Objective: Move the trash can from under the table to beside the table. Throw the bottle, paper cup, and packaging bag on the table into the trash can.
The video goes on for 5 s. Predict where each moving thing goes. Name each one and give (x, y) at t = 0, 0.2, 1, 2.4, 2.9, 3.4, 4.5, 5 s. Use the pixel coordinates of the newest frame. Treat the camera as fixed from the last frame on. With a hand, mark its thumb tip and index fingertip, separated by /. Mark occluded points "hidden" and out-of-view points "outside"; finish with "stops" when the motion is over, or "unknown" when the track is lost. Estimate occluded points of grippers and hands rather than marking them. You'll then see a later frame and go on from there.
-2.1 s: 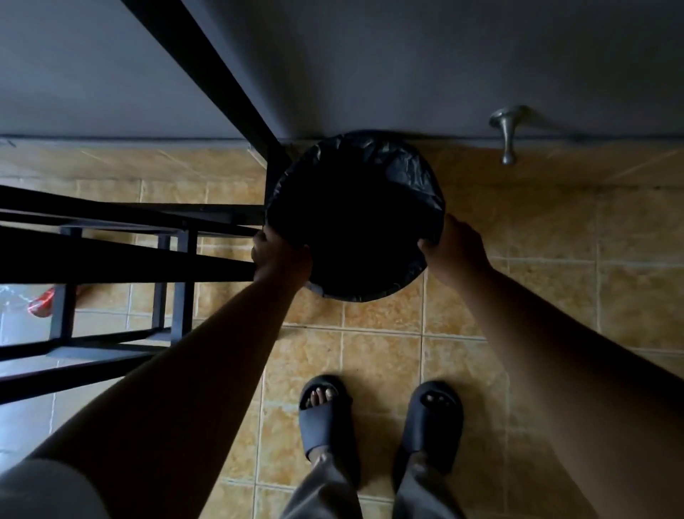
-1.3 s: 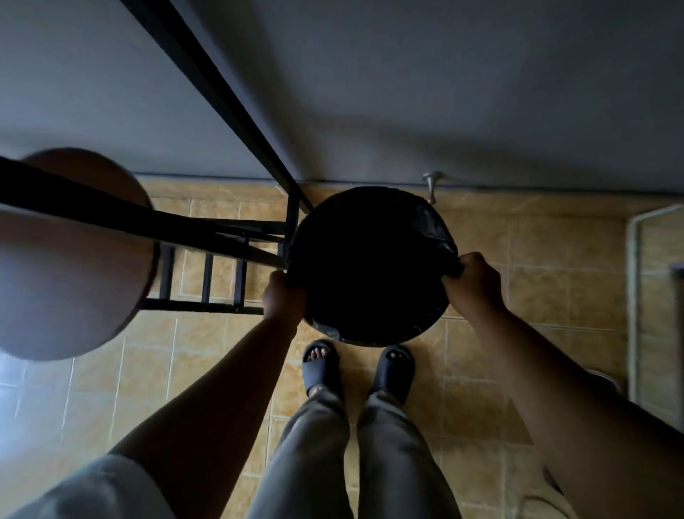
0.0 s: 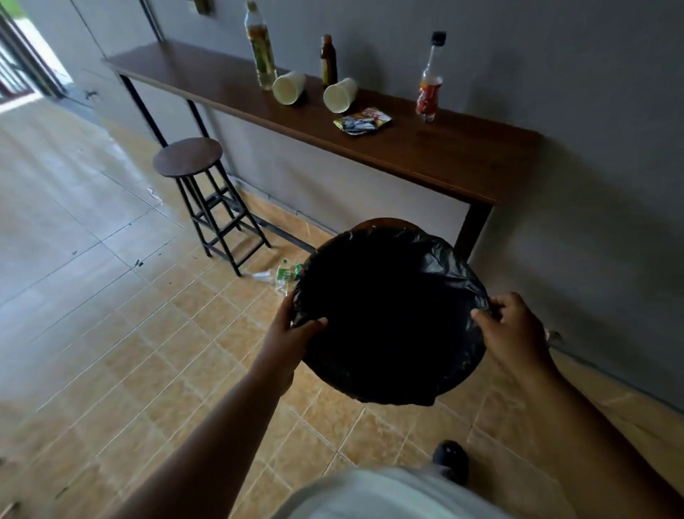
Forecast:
round trash can with black liner: (388, 315) (342, 303) (311, 210) (305, 197) (312, 195) (299, 189) stops
small bottle with red label and black cap: (431, 81) (431, 81) (431, 81) (431, 81) (390, 67) (296, 175) (285, 191) (285, 191)
white paper cup: (340, 95) (340, 95) (340, 95) (340, 95) (340, 95) (340, 95) (332, 87) (321, 87)
left hand: (326, 323)/(310, 288) (279, 323)/(266, 281) (268, 233)/(255, 205) (262, 204)/(262, 178) (269, 198)/(266, 174) (257, 195)/(254, 173) (251, 194)/(248, 173) (252, 194)/(247, 174)
right hand: (474, 309)/(484, 304) (423, 290)/(433, 285) (365, 194)/(373, 189) (421, 54)/(445, 25) (386, 44)/(402, 23) (286, 159)/(288, 138) (330, 109)/(334, 97) (323, 104)/(331, 84)

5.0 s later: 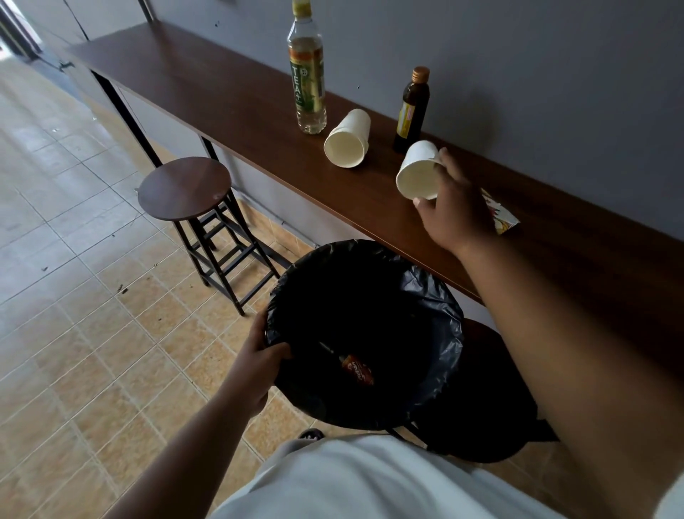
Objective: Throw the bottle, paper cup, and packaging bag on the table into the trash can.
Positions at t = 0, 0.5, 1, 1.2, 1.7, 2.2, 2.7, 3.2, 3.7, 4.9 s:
round trash can with black liner: (364, 335) (362, 331) (366, 328) (368, 330) (370, 331) (357, 330) (341, 325) (321, 307) (308, 296) (282, 304)
white paper cup: (420, 172) (347, 324) (292, 303) stops
bunch of colorful packaging bags: (499, 216) (499, 216) (499, 216) (470, 218) (449, 214) (355, 315) (331, 324) stops
stacked white paper cups: (347, 139) (347, 139) (347, 139) (347, 139) (347, 139) (347, 139) (347, 139) (341, 140) (325, 146) (273, 344)
left hand: (295, 351)/(286, 304) (291, 351)/(282, 303) (299, 345)/(288, 300) (301, 345)/(290, 300) (302, 347)/(292, 301) (288, 351)/(277, 304) (277, 347)/(266, 303) (257, 337)/(242, 294) (245, 327)/(230, 283) (214, 328)/(207, 282)
right hand: (419, 198)/(433, 164) (361, 357)/(357, 322) (430, 264)/(432, 243) (450, 253)/(463, 223) (468, 226)/(460, 216) (370, 330)/(358, 320) (361, 269)/(355, 258) (347, 168)/(320, 125) (329, 161)/(324, 151) (291, 273)/(289, 261)

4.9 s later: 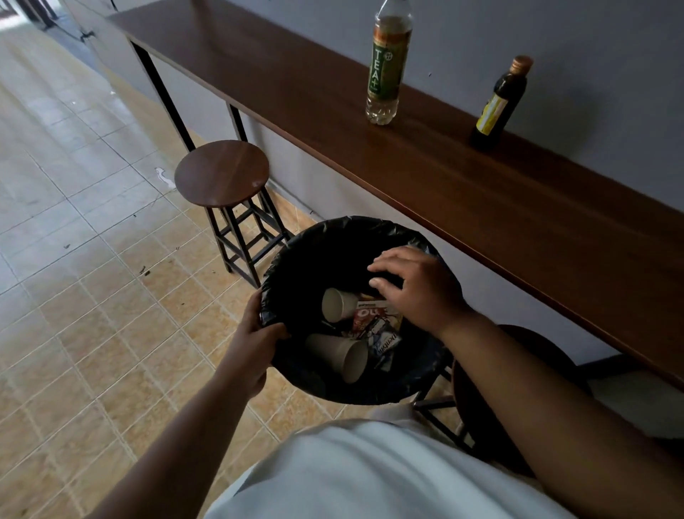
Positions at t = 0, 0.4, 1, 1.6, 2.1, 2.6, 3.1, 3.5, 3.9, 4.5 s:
round trash can with black liner: (358, 310) (382, 304) (391, 290) (359, 307) (347, 320) (349, 294) (346, 269) (343, 273) (335, 289) (329, 319)
small brown glass bottle: (499, 104) (499, 104) (502, 106) (385, 295) (379, 303) (379, 303) (379, 303) (379, 303) hidden hidden
tea bottle with yellow cap: (388, 62) (388, 62) (388, 62) (388, 62) (388, 62) (388, 62) (383, 64) (368, 74) (340, 283) (330, 319)
left hand: (288, 333)/(279, 284) (310, 321)/(303, 277) (318, 313)/(308, 267) (294, 341)/(277, 293) (286, 361)/(265, 313) (284, 336)/(263, 290) (285, 312)/(256, 270) (279, 318)/(254, 274) (270, 337)/(247, 290) (262, 368)/(238, 319)
right hand: (375, 279)/(371, 266) (459, 151)/(459, 145) (512, 80)/(520, 68) (358, 275)/(350, 259) (334, 281)/(326, 265) (361, 98)/(361, 85) (382, 17)/outside (384, 18)/outside (318, 233)/(310, 209) (305, 280)/(302, 264)

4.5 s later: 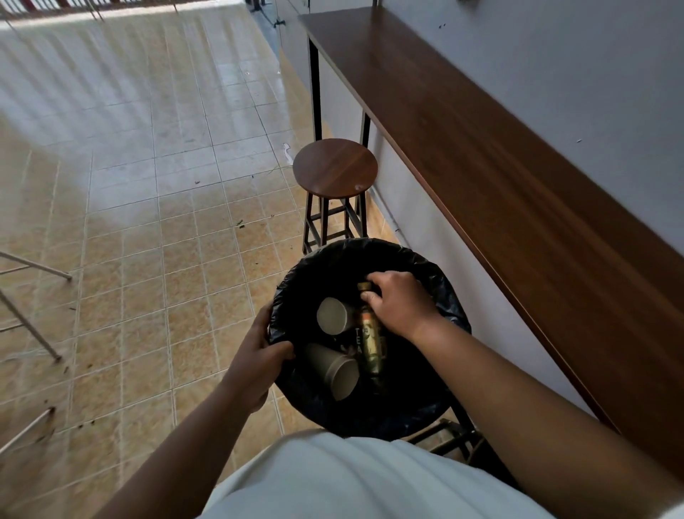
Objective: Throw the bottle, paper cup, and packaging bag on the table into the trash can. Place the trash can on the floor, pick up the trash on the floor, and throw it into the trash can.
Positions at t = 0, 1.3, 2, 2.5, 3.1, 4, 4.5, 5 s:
round trash can with black liner: (369, 338) (272, 346) (282, 319) (278, 319) stops
tea bottle with yellow cap: (371, 337) (289, 325) stops
clear plastic cup: hidden hidden hidden hidden (330, 318) (350, 320) (352, 304) (284, 305)
clear bottle with green cap and label: hidden (366, 330) (366, 330) (366, 330) (366, 330) (364, 323) (368, 310) (314, 297)
left hand: (294, 352)/(293, 300) (223, 347)/(221, 325) (249, 317)/(252, 313) (246, 318)/(249, 314) (322, 308)/(323, 301) (340, 321)/(342, 310) (347, 312)/(343, 303) (292, 307)/(277, 307)
right hand: (363, 293)/(367, 277) (324, 331)/(326, 333) (314, 314)/(314, 316) (309, 313)/(311, 313) (344, 306)/(349, 306) (349, 342)/(359, 327) (353, 327)/(362, 319) (311, 326)/(316, 311)

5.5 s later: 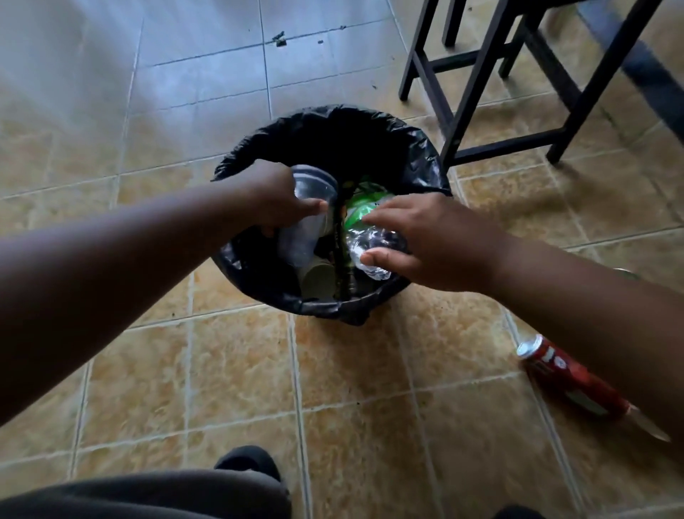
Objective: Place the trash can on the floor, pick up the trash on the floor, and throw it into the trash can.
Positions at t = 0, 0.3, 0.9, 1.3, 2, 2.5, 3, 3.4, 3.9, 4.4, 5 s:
clear plastic cup: (306, 214) (302, 236) (302, 236) (302, 236) (302, 236) (302, 236) hidden hidden hidden hidden hidden
clear bottle with green cap and label: (371, 230) (372, 245) stops
red soda can: (573, 378) (573, 378) (573, 378) (590, 383) (601, 342) (324, 174) (296, 265) stops
green Sprite can: (635, 291) (635, 291) (635, 291) (614, 303) (580, 234) (431, 138) (342, 205) stops
crumpled white paper scraps: (636, 352) (636, 352) (636, 352) (636, 352) (636, 352) (636, 352) (636, 352) (636, 352) (636, 352) (649, 356) (625, 352)
white paper cup with dark speck: (648, 424) (648, 424) (648, 424) (648, 424) (648, 424) (648, 424) (648, 424) (648, 424) (648, 424) (663, 410) (666, 391)
left hand: (328, 204)/(284, 217) (353, 189)/(312, 195) (636, 297)/(604, 251) (570, 386)/(564, 356) (552, 335)/(544, 315) (314, 201)/(287, 193) (317, 220)/(273, 235) (420, 197)/(392, 181) (644, 337)/(611, 294) (606, 369)/(655, 327) (607, 349)/(621, 344)
right hand: (362, 255)/(362, 215) (415, 240)/(419, 201) (649, 292)/(662, 290) (590, 300)/(634, 298) (581, 254)/(613, 231) (439, 160)/(459, 137) (357, 186)/(387, 195) (494, 187)/(501, 178) outside (648, 388)/outside (651, 378)/outside

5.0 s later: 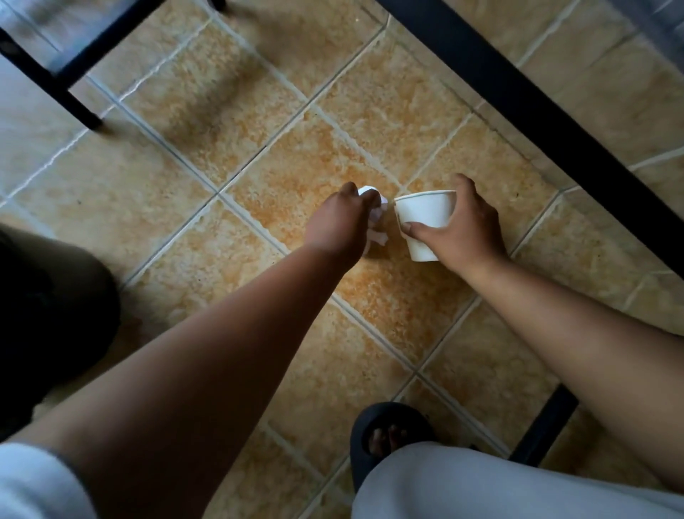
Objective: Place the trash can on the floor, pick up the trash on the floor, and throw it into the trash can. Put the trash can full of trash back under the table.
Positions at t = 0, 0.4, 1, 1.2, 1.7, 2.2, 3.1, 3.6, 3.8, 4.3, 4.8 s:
round trash can with black liner: (48, 310) (48, 310) (48, 310) (48, 310) (48, 310) outside hidden hidden hidden hidden hidden
crumpled white paper scraps: (374, 214) (298, 184) hidden hidden outside outside stops
white paper cup with dark speck: (425, 223) (364, 190) outside outside outside outside stops
left hand: (363, 218)/(374, 204) (287, 193)/(302, 176) unknown
right hand: (404, 224)/(455, 174) (336, 201)/(387, 140) unknown

